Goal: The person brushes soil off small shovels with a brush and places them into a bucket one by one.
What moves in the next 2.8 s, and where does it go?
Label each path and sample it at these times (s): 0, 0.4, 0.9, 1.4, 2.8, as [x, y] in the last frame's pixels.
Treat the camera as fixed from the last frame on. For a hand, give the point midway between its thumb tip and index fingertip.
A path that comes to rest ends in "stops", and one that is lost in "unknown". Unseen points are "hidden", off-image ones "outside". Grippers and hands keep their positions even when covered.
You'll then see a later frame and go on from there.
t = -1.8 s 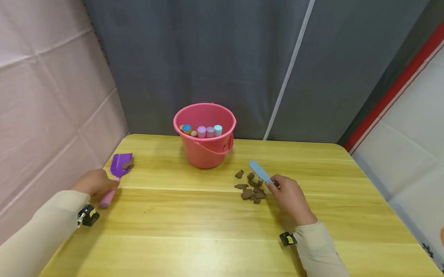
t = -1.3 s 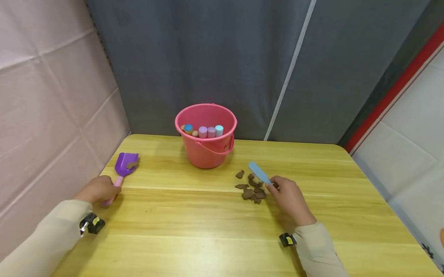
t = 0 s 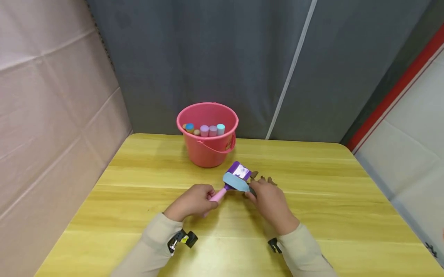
light blue brush: [238, 183] [242, 182] [246, 178] [242, 182] [253, 173]
right hand: [248, 195] [250, 190] [258, 191] [256, 194] [262, 186]

